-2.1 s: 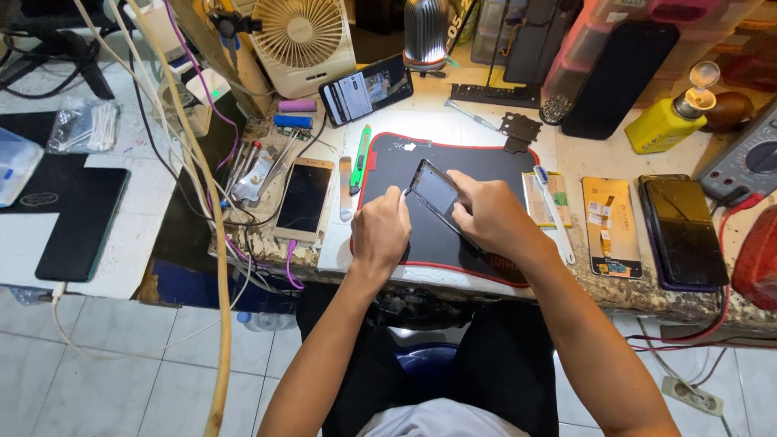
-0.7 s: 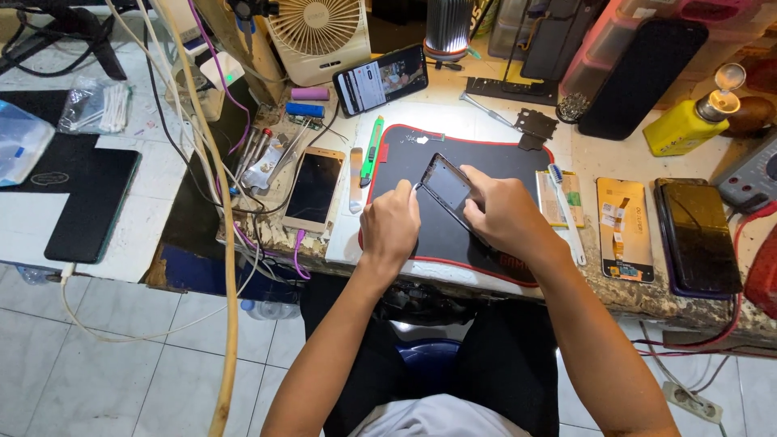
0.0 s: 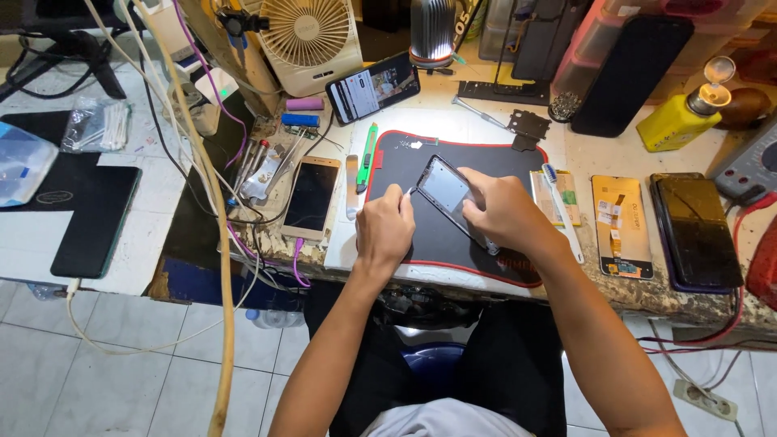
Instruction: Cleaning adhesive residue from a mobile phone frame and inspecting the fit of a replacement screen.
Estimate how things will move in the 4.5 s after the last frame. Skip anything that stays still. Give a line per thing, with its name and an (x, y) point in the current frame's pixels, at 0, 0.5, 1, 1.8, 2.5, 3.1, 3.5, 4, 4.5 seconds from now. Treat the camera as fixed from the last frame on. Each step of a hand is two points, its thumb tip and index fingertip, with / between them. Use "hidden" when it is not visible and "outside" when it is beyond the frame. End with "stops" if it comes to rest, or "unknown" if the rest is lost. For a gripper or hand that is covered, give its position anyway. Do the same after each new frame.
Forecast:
curved metal tweezers: (407, 195) (408, 197) (410, 199) (431, 219) (433, 220) (464, 247) (468, 253) (481, 264) (466, 251)
left hand: (402, 196)/(401, 214) (403, 199)/(401, 217) (403, 199)/(405, 218) (425, 218)/(425, 236) (429, 220)/(425, 236) (460, 251)/(454, 267) (465, 254)/(460, 272) (479, 265)/(473, 283) (464, 251)/(458, 268)

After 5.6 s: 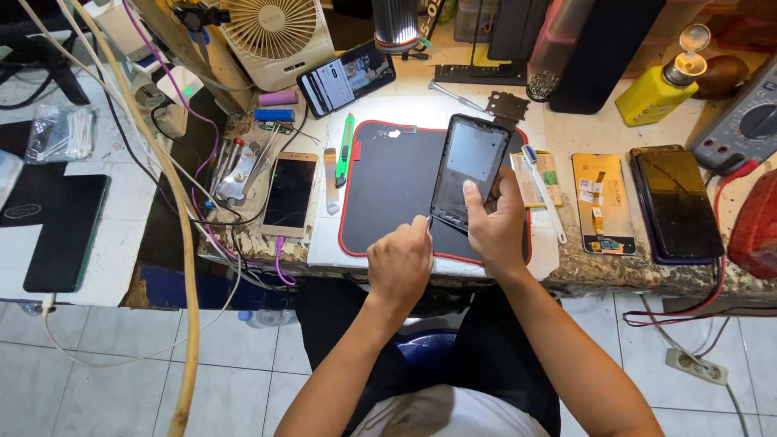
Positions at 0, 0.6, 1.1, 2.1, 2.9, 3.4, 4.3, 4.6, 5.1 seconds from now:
phone frame: (469, 174) (483, 184) (485, 186) (442, 198) (396, 194) (397, 199) (410, 257) stops
white toothbrush: (545, 194) (545, 194) (545, 194) (545, 194) (527, 161) (479, 180) (408, 227) (413, 208) (420, 193)
curved metal tweezers: (429, 225) (448, 241) (460, 254) (377, 220) (309, 200) stops
left hand: (421, 233)/(421, 243) (446, 249)/(443, 258) (459, 253)/(453, 271) (387, 219)/(395, 223) (356, 155)/(406, 139) (360, 153)/(381, 126) (404, 207)/(435, 183) (410, 205)/(440, 186) (411, 202)/(435, 182)
right hand: (472, 185)/(477, 173) (476, 195)/(487, 186) (475, 195)/(485, 184) (447, 192)/(442, 184) (514, 176)/(529, 170) (504, 172)/(497, 163) (424, 228)/(435, 224) (429, 207)/(446, 211) (437, 188)/(449, 188)

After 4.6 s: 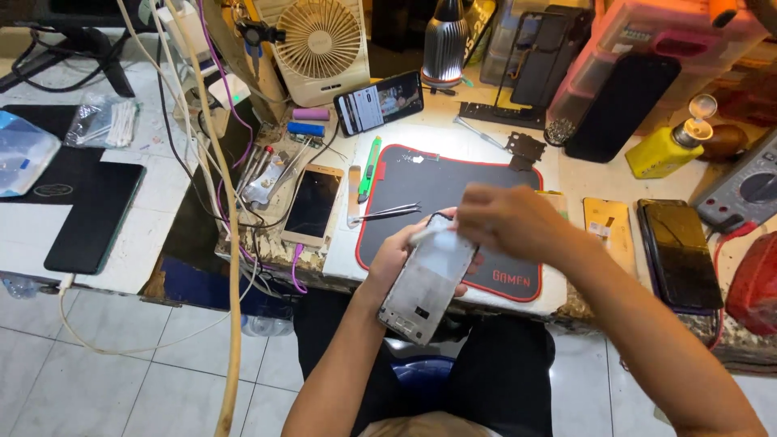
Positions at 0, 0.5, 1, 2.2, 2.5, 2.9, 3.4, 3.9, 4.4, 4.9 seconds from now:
phone frame: (427, 278) (430, 276) (421, 274) (423, 180) (432, 184) (420, 184) (413, 177) (399, 162) (414, 164) (420, 165)
white toothbrush: (447, 227) (451, 214) (466, 177) (434, 201) hidden hidden hidden (452, 221) (458, 209) (463, 227)
left hand: (432, 226)/(461, 211) (431, 222)/(455, 207) (420, 224)/(446, 208) (377, 146)/(387, 123) (383, 157)/(391, 134) (370, 159)/(379, 136) (366, 151)/(377, 122) (353, 129)/(364, 105) (368, 129)/(388, 104) (374, 132)/(393, 107)
right hand: (452, 229)/(468, 235) (459, 212)/(470, 214) (476, 180)/(486, 188) (453, 214)/(430, 192) (430, 206)/(405, 182) (430, 233)/(409, 203) (428, 233)/(405, 203) (477, 256)/(455, 223) (468, 240)/(455, 211) (458, 246)/(449, 216)

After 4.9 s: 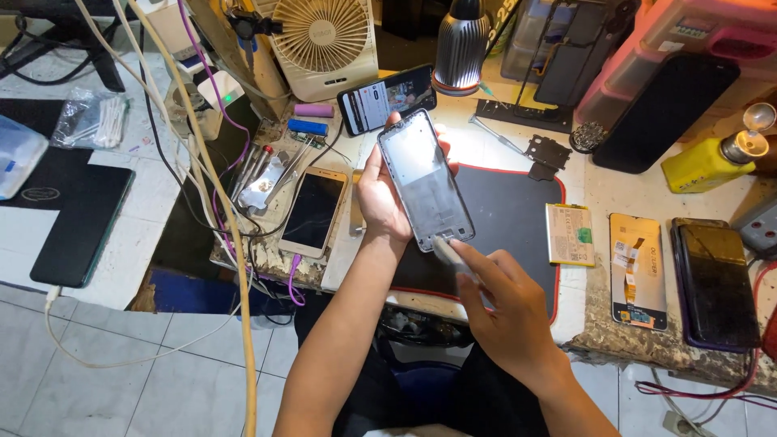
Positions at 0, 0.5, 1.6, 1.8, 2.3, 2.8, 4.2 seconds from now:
phone frame: (426, 180) (436, 193) (449, 206) (450, 208) (441, 204) (428, 197) (437, 197)
white toothbrush: (467, 271) (413, 243) (427, 262) (430, 248) (422, 252) (415, 271) (485, 221)
left hand: (377, 141)/(398, 115) (391, 153)/(417, 126) (421, 156)/(440, 141) (412, 161)/(436, 146) (399, 163)/(422, 140) (383, 159)/(400, 135) (391, 158)/(409, 133)
right hand: (463, 277)/(455, 244) (412, 253)/(409, 208) (423, 272)/(421, 216) (424, 258)/(419, 209) (419, 267)/(414, 211) (418, 285)/(409, 231) (447, 234)/(466, 220)

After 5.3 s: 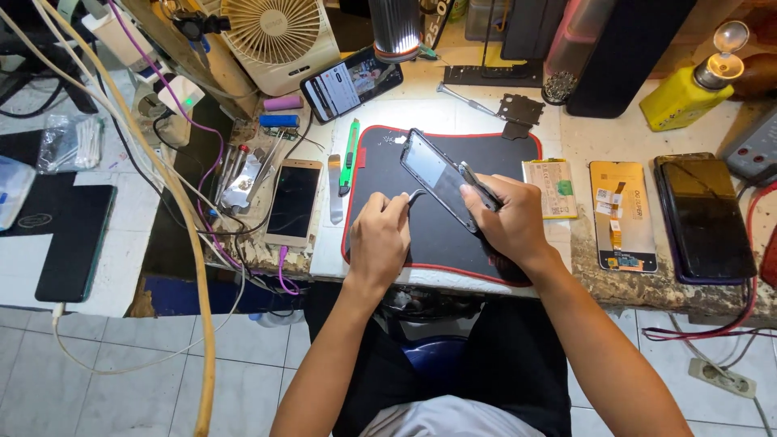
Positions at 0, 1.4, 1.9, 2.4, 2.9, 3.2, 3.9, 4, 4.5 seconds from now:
curved metal tweezers: (412, 198) (419, 203) (429, 210) (431, 212) (432, 214) (434, 215) (438, 219) (444, 226) (444, 230)
left hand: (400, 208)/(408, 201) (413, 218)/(419, 222) (421, 225)/(422, 235) (421, 226)/(423, 237) (422, 229)/(423, 240) (424, 228)/(425, 238) (426, 231)/(430, 242) (428, 233)/(430, 248) (430, 238)/(432, 249)

